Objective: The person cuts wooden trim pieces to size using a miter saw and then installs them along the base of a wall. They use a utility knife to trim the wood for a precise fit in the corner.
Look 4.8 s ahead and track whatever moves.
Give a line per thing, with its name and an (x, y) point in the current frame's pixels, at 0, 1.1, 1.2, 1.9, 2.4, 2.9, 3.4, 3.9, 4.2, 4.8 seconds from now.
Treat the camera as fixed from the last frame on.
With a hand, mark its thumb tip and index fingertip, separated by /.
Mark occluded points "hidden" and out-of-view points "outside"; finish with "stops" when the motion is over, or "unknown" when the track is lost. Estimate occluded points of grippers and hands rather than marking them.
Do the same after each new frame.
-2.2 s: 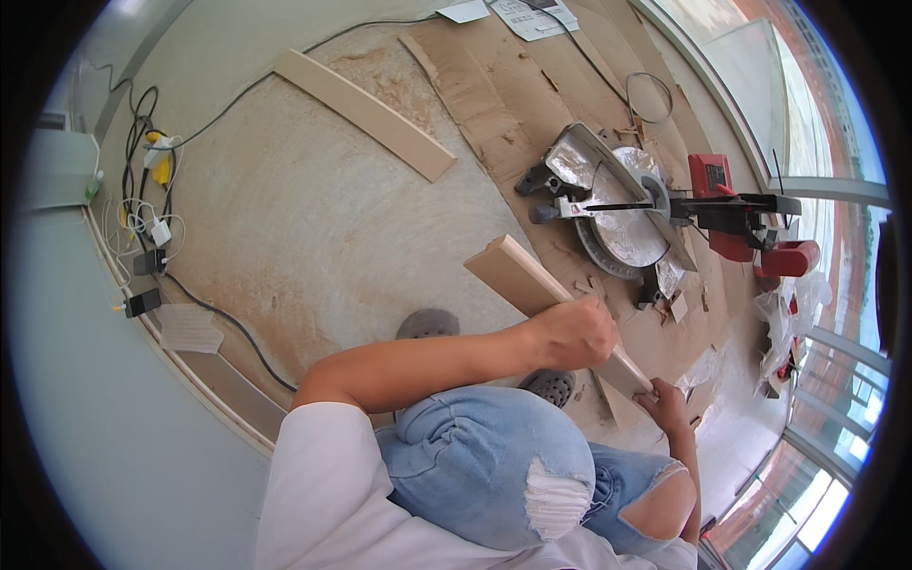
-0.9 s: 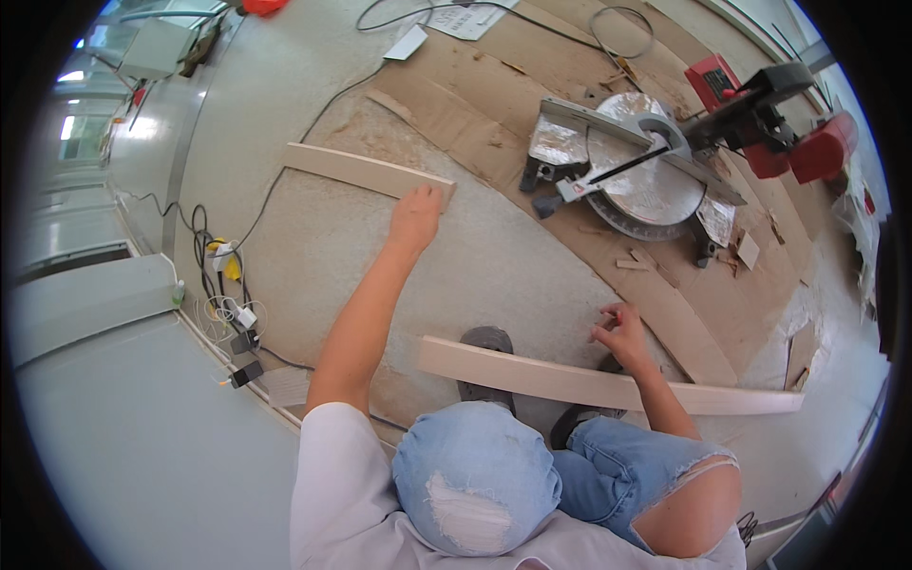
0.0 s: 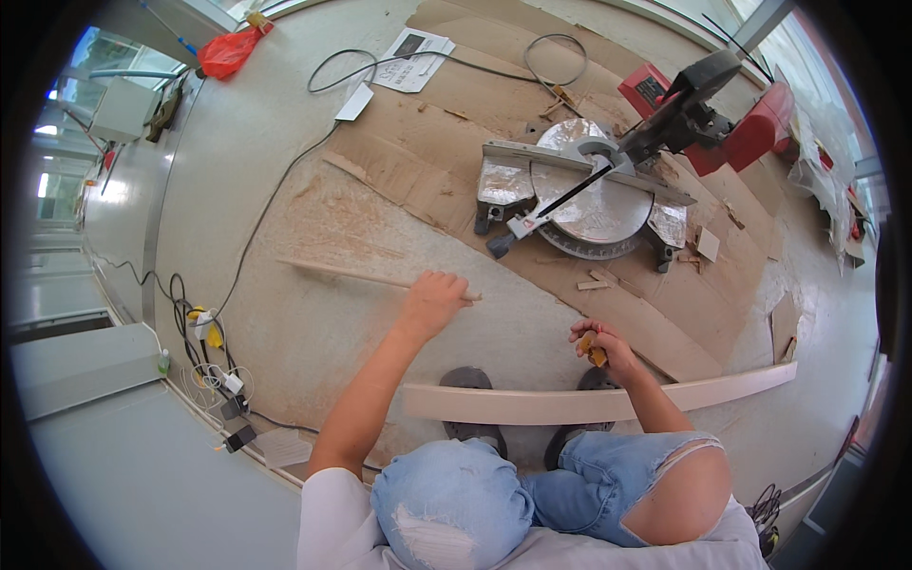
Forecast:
shorter wooden trim board: (378, 279) (506, 310) (507, 309) (496, 310) (493, 317) (454, 185) (476, 151) stops
red and silver miter saw: (627, 157) (627, 157) (627, 157) (627, 157) (627, 157) (627, 157) (620, 160) (613, 161) (611, 159) (590, 156)
small wooden trim offcut: (590, 343) (627, 311) (626, 312) (629, 320) (618, 326) (623, 332) stops
tiny wooden trim corner piece: (598, 358) hidden hidden hidden hidden (562, 297) hidden hidden hidden hidden
left hand: (465, 304)/(457, 294) (484, 319)/(481, 306) (486, 320)/(483, 307) (480, 319)/(480, 306) (490, 327)/(495, 311) (442, 192)/(463, 176) (486, 154)/(503, 141) (498, 166)/(502, 153) stops
right hand: (593, 342)/(576, 331) (614, 319)/(619, 304) (613, 318)/(619, 304) (620, 328)/(626, 316) (610, 329)/(617, 322) (561, 301)/(560, 299) (498, 253)/(491, 261) (481, 244)/(486, 238) (500, 269)/(505, 255) (610, 300)/(608, 301)

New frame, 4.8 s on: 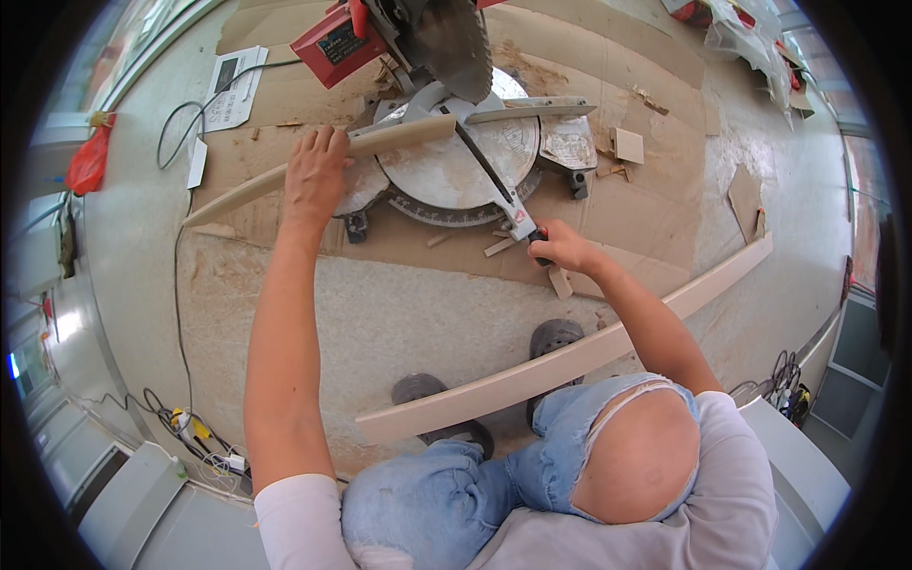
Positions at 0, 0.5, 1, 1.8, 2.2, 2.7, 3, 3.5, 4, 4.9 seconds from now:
shorter wooden trim board: (316, 160) (312, 162) (319, 160) (320, 157) (319, 162) (318, 160) (318, 160) (314, 162) (315, 163) (283, 224)
red and silver miter saw: (446, 103) (443, 96) (443, 88) (462, 87) (454, 94) (452, 100) (454, 100) (450, 108) (452, 117) (442, 92)
left hand: (347, 161)/(341, 144) (351, 160)/(342, 144) (366, 150)/(352, 144) (369, 150)/(355, 138) (367, 150)/(350, 143) (368, 149)/(352, 142) (369, 148)/(352, 144) (371, 147)/(355, 143) (368, 147)/(352, 141) (294, 231)/(284, 227)

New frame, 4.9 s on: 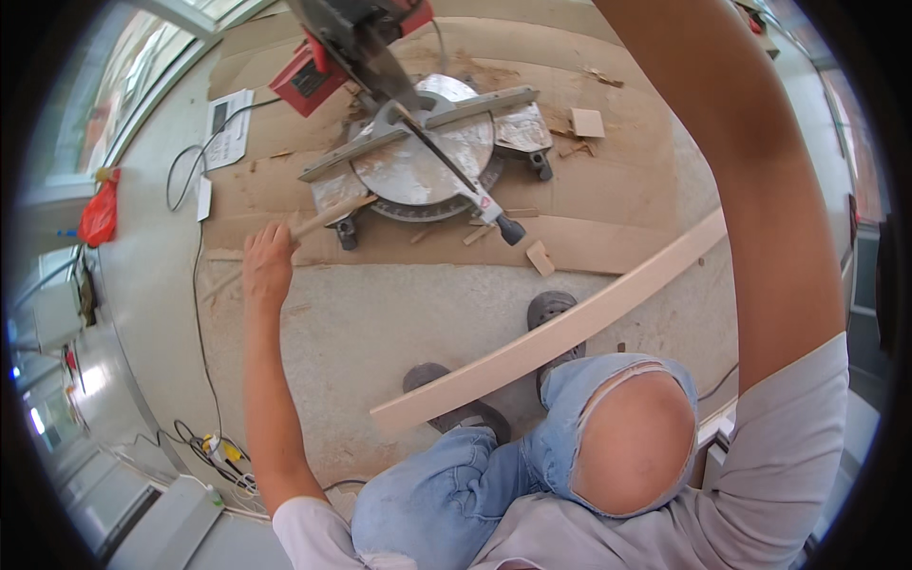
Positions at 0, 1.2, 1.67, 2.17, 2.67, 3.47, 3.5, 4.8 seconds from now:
long wooden trim board: (584, 321) (630, 292) hidden hidden hidden outside outside outside
shorter wooden trim board: (285, 239) (350, 381) outside hidden hidden hidden hidden outside
tiny wooden trim corner piece: hidden (629, 351) (678, 363) outside outside hidden hidden outside
left hand: (296, 245)/(286, 242) (332, 405)/(331, 387) outside/(178, 546) unknown
right hand: outside (638, 319)/(633, 328) (691, 332)/(686, 344) (705, 539)/outside outside outside outside outside

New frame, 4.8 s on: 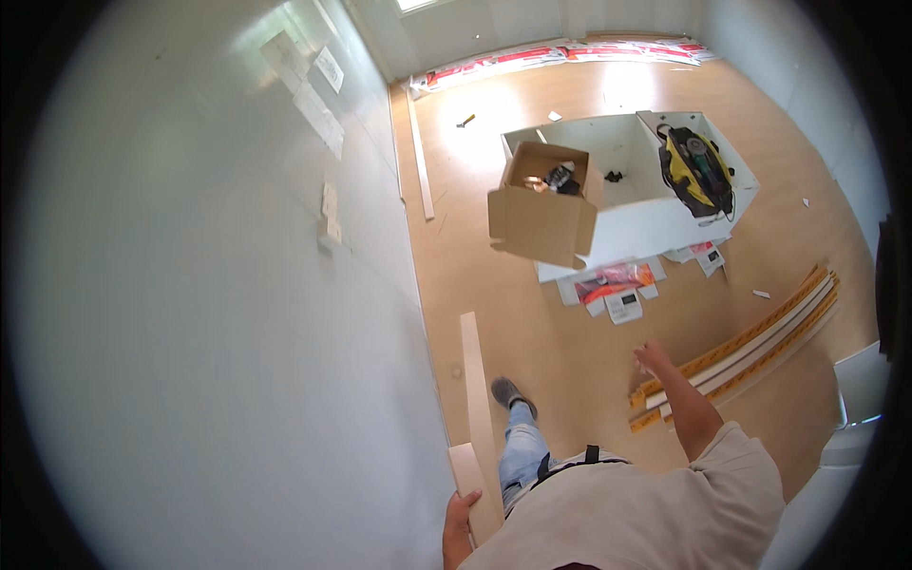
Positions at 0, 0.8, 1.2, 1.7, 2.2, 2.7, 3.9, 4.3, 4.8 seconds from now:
long wooden trim board: (486, 463) (406, 210) (420, 145) (453, 76) (482, 56) (511, 33) (536, 14) (531, 13) (529, 29)
shorter wooden trim board: (473, 502) (383, 219) (398, 145) (432, 73) (468, 49) (500, 27) (532, 9) (526, 8) (522, 24)
tiny wooden trim corner piece: (641, 366) (532, 221) (509, 119) hidden hidden hidden hidden hidden hidden
left hand: (478, 487)/(475, 480) (393, 219)/(395, 224) (404, 149)/(408, 156) (440, 76)/(441, 82) (472, 54)/(471, 59) (503, 32)/(503, 35) (534, 13)/(533, 14) (530, 12)/(529, 13) (523, 28)/(523, 27)
right hand: (634, 349)/(635, 355) (529, 213)/(534, 220) (511, 112)/(510, 117) outside/(484, 1) outside outside (592, 18)/(593, 20) (581, 20)/(583, 21) (558, 26)/(559, 29)

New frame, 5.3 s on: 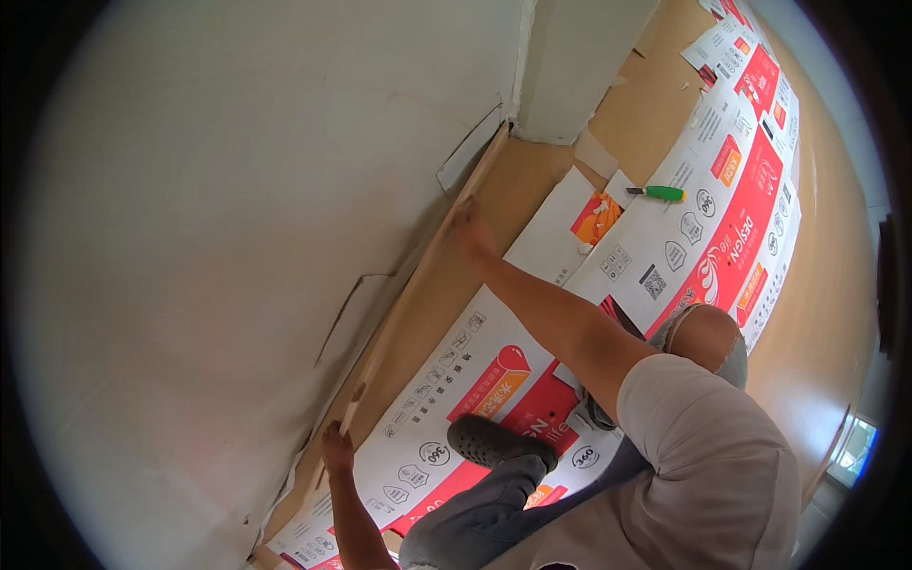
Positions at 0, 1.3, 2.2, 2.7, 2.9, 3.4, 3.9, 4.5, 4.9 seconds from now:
long wooden trim board: (382, 335) (374, 323) (374, 324) (382, 316) (353, 349) (356, 355) (362, 352) (368, 338) (368, 338)
shorter wooden trim board: (339, 436) (347, 416) (363, 427) (407, 462) stops
left hand: (347, 432)/(338, 422) (351, 414)/(347, 404) (377, 399)/(380, 397) (327, 445)/(327, 442) (299, 449)/(297, 456) (299, 439)/(292, 450) (308, 437)/(299, 451) (323, 421)/(307, 433) (319, 423)/(307, 432)
right hand: (459, 208)/(470, 196) (452, 200)/(456, 199) (477, 177)/(471, 176) (480, 176)/(471, 173) (485, 165)/(477, 159) (478, 160)/(472, 174) (478, 187)/(467, 183) (478, 175)/(474, 172) (468, 187)/(467, 185)

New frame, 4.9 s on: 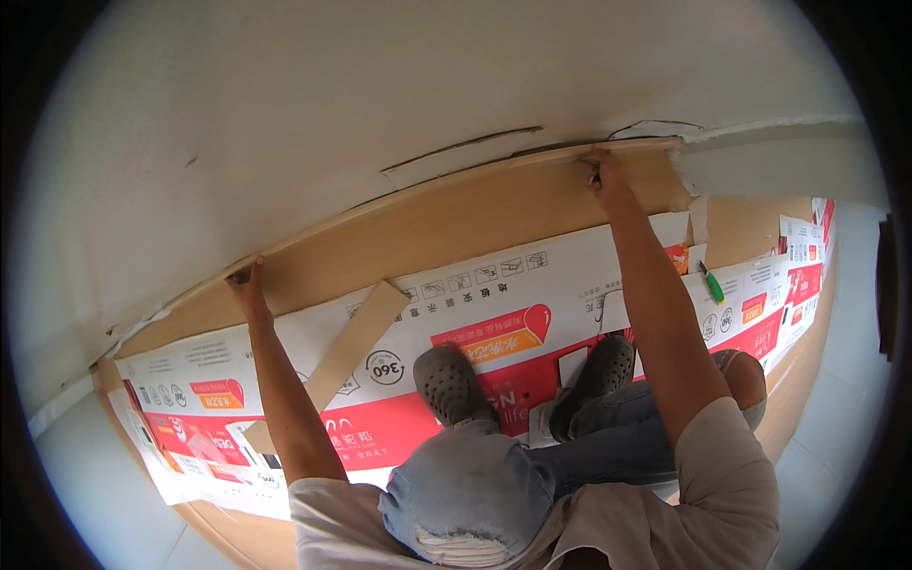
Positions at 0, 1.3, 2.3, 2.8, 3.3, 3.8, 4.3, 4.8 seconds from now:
long wooden trim board: (406, 195) (434, 181) (515, 182) stops
shorter wooden trim board: (338, 363) (338, 363) (338, 363) (330, 365) (596, 260) (723, 235) (717, 227) (712, 229)
tiny wooden trim corner piece: (591, 174) (556, 179) (660, 237) (705, 277) (716, 233) (729, 227) (740, 174) (725, 147)
left hand: (260, 256)/(234, 260) (290, 227)/(295, 244) (319, 264)/(303, 263) (331, 355)/(321, 344) (552, 259)/(536, 240) (701, 231)/(691, 219) (692, 234)/(688, 219) (690, 239)/(687, 223)
right hand: (595, 147)/(590, 146) (554, 143)/(550, 154) (653, 248)/(653, 225) (698, 293)/(699, 273) (715, 249)/(714, 233) (731, 233)/(731, 224) (740, 181)/(741, 173) (725, 153)/(726, 148)

